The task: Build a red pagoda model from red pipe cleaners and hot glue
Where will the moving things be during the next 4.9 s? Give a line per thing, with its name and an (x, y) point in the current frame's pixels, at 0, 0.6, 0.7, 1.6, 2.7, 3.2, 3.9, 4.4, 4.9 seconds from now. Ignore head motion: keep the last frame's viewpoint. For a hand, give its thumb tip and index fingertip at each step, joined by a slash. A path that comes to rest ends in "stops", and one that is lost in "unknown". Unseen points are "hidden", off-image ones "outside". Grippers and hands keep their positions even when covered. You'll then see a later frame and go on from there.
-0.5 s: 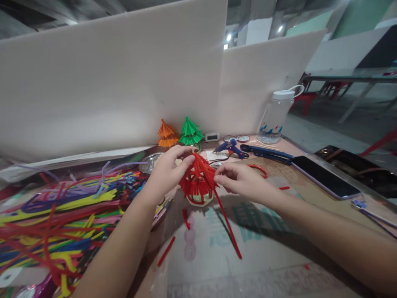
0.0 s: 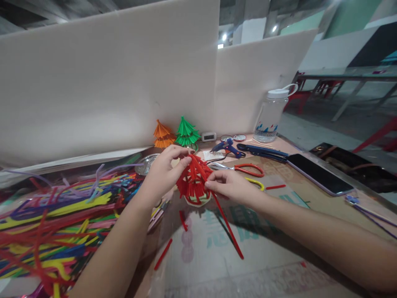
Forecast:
red pipe cleaner pagoda model: (195, 179) (197, 179) (197, 179) (195, 182) (196, 181) (196, 181) (199, 173) (194, 167) (198, 168)
scissors with red and yellow handles: (239, 172) (239, 172) (239, 172) (239, 172) hidden (237, 169) (263, 166) (248, 178) (244, 178)
left hand: (190, 158)/(193, 155) (191, 161)/(195, 157) (190, 161)/(194, 159) (191, 158)/(194, 158) (182, 152)/(188, 150) (188, 208)/(192, 189) (197, 192)/(200, 184) (190, 185)/(190, 179) (190, 186)/(192, 178)

